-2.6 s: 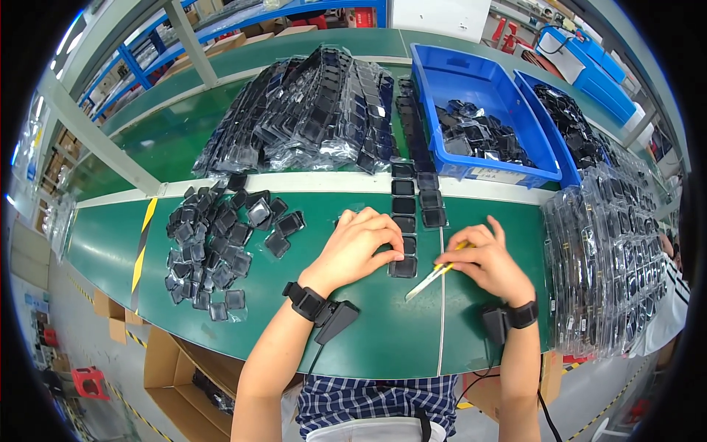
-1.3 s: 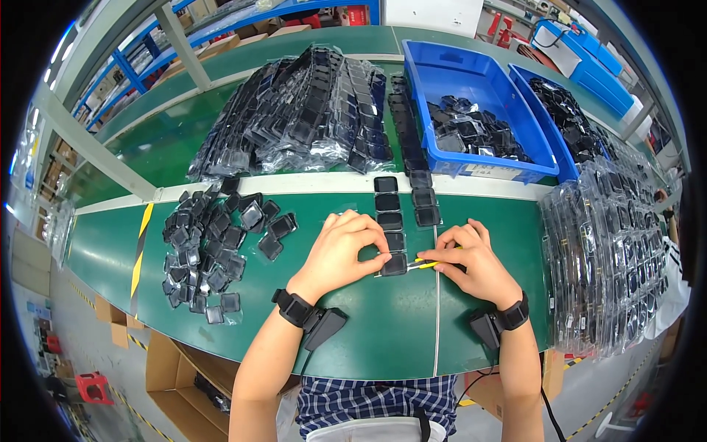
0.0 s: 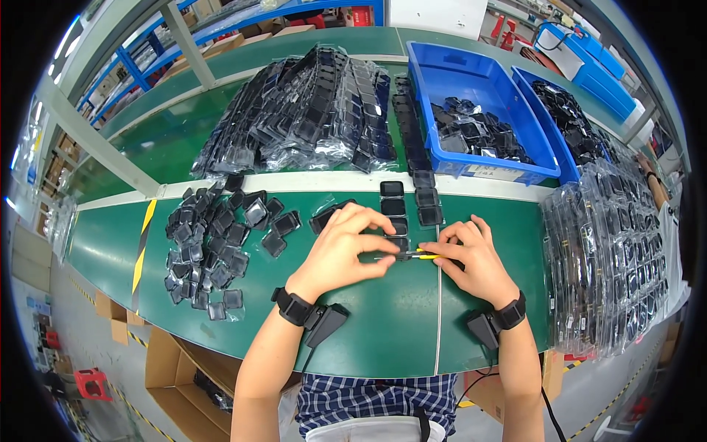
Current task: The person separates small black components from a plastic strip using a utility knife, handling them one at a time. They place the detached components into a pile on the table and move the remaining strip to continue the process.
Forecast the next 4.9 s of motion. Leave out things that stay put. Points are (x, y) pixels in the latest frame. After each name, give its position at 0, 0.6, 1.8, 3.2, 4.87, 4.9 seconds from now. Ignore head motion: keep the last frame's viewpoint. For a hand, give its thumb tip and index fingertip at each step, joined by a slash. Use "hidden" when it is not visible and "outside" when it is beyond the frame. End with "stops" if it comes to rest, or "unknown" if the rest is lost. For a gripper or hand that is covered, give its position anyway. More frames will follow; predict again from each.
short plastic strip of black components: (394, 217) (388, 213) (381, 219) (386, 233) (397, 248) (397, 251)
left hand: (387, 268)/(393, 254) (390, 247)/(382, 240) (380, 249)/(378, 238) (379, 271)/(382, 257) (386, 277)/(389, 264) (386, 271)/(387, 259)
right hand: (439, 262)/(424, 249) (430, 247)/(416, 240) (435, 257)/(420, 246) (435, 249)/(421, 235) (438, 263)/(424, 251) (438, 264)/(424, 252)

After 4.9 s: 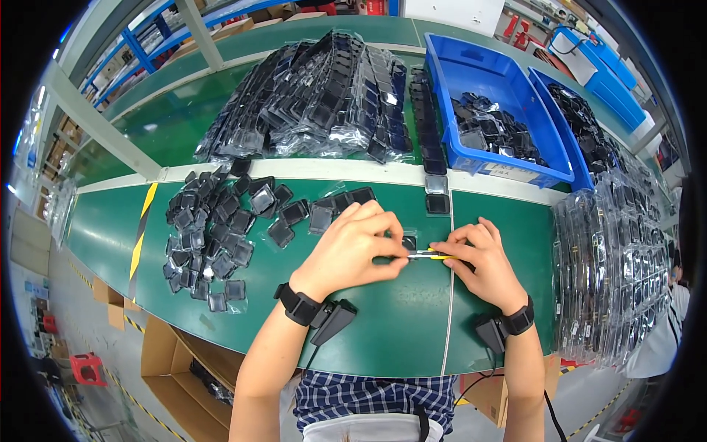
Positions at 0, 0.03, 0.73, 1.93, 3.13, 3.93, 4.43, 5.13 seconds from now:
yellow utility knife: (432, 255) (432, 256) (430, 253) (466, 210) (469, 211) (440, 246) (447, 235) (438, 249)
long plastic strip of black components: (431, 147) (431, 147) (431, 147) (431, 147) (416, 156) (415, 181) stops
right hand: (448, 261)/(435, 247) (448, 262)/(434, 248) (445, 256)/(429, 245) (477, 224)/(471, 205) (479, 225)/(475, 206) (459, 252)/(447, 235) (462, 246)/(452, 228) (453, 257)/(438, 241)

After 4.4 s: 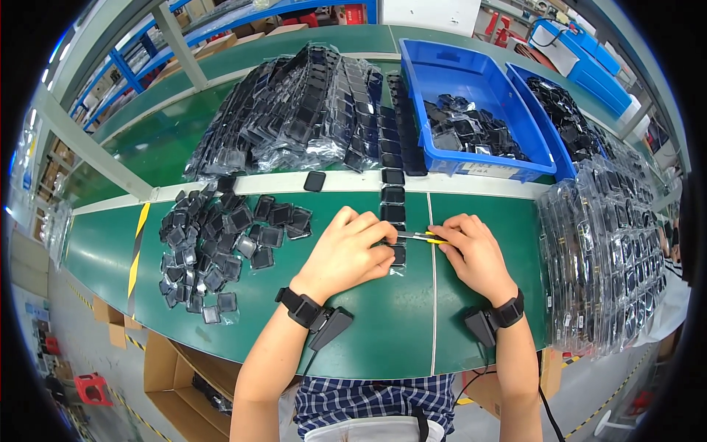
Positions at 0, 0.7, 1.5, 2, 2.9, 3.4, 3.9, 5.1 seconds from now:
yellow utility knife: (430, 238) (421, 252) (418, 250) (440, 236) (417, 246) (437, 241) (438, 226) (427, 252)
long plastic strip of black components: (392, 187) (393, 188) (393, 186) (394, 190) (394, 186) (387, 185) (381, 184) (395, 201)
small black square component: hidden (397, 259) (393, 255) (354, 231) hidden hidden hidden hidden
small black square component: hidden hidden hidden (392, 254) (392, 246) (365, 235) hidden hidden
left hand: (388, 267)/(389, 253) (392, 261)/(393, 248) (392, 244)/(389, 237) (359, 231)/(358, 219) (388, 240)/(383, 233) (360, 228)/(354, 224) (352, 236)/(358, 220) (392, 246)/(384, 241)
right hand: (446, 247)/(434, 230) (438, 258)/(421, 244) (433, 252)/(417, 243) (459, 248)/(446, 233) (433, 253)/(418, 239) (458, 245)/(442, 233) (457, 236)/(445, 223) (446, 250)/(430, 241)

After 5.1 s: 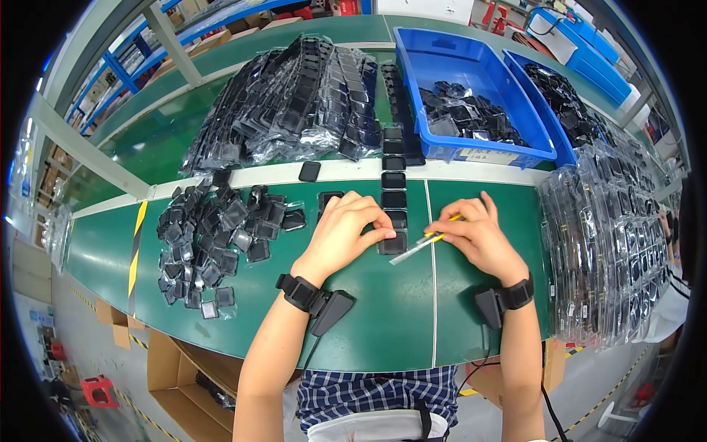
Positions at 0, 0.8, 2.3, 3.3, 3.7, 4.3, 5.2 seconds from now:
yellow utility knife: (428, 241) (425, 225) (433, 245) (438, 227) (422, 242) (415, 238) (421, 230)
long plastic strip of black components: (393, 189) (395, 186) (392, 201) (394, 204) (391, 201) (385, 202) (392, 207)
small black square component: hidden hidden (399, 253) (358, 217) hidden hidden hidden
left hand: (391, 236)/(383, 230) (384, 255)/(389, 240) (393, 245)/(385, 240) (356, 229)/(355, 217) (386, 265)/(389, 252) (387, 243)/(378, 236) (385, 261)/(388, 250)
right hand: (446, 239)/(430, 230) (444, 234)/(430, 221) (452, 252)/(434, 241) (460, 238)/(445, 223) (441, 246)/(424, 233) (430, 239)/(414, 233) (442, 238)/(426, 223)

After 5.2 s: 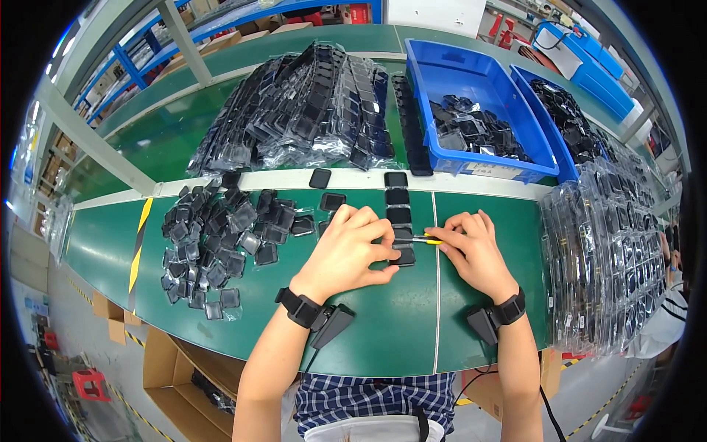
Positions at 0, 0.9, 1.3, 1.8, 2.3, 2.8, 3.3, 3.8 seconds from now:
yellow utility knife: (425, 240) (420, 262) (434, 264) (427, 245) (421, 256) (424, 256) (430, 237) (421, 246)
long plastic strip of black components: (399, 217) (396, 225) (395, 233) (400, 233) (387, 223) (389, 234) (390, 231) (394, 250)
left hand: (390, 269)/(393, 258) (394, 260)/(383, 252) (381, 251)/(372, 245) (373, 273)/(381, 255) (387, 253)/(380, 244) (385, 251)/(380, 244) (381, 264)/(384, 250) (382, 273)/(384, 262)
right hand: (446, 248)/(431, 234) (434, 266)/(417, 258) (453, 262)/(436, 253) (444, 255)/(429, 239) (435, 259)/(418, 249) (441, 251)/(425, 245) (450, 247)/(436, 230) (441, 255)/(425, 239)

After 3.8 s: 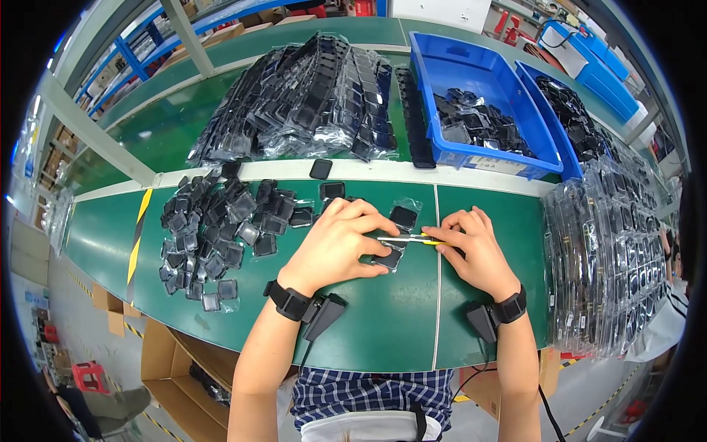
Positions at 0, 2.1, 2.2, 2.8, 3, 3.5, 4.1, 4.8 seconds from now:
yellow utility knife: (422, 240) (417, 249) (417, 250) (435, 240) (465, 207) (472, 204) (478, 201) (476, 191)
small black square component: (404, 215) (392, 243) (392, 243) (388, 244) (393, 243) hidden hidden hidden
left hand: (382, 267)/(384, 256) (383, 245)/(379, 235) (382, 244)/(378, 234) (381, 239)/(379, 232) (409, 245)/(410, 212) (361, 195)/(343, 165) (315, 188)/(312, 169) (423, 172)/(421, 158)
right hand: (442, 249)/(426, 232) (434, 255)/(419, 243) (434, 255)/(419, 244) (455, 236)/(439, 229) (481, 219)/(471, 203) (487, 215)/(478, 198) (488, 212)/(480, 196) (484, 205)/(482, 186)

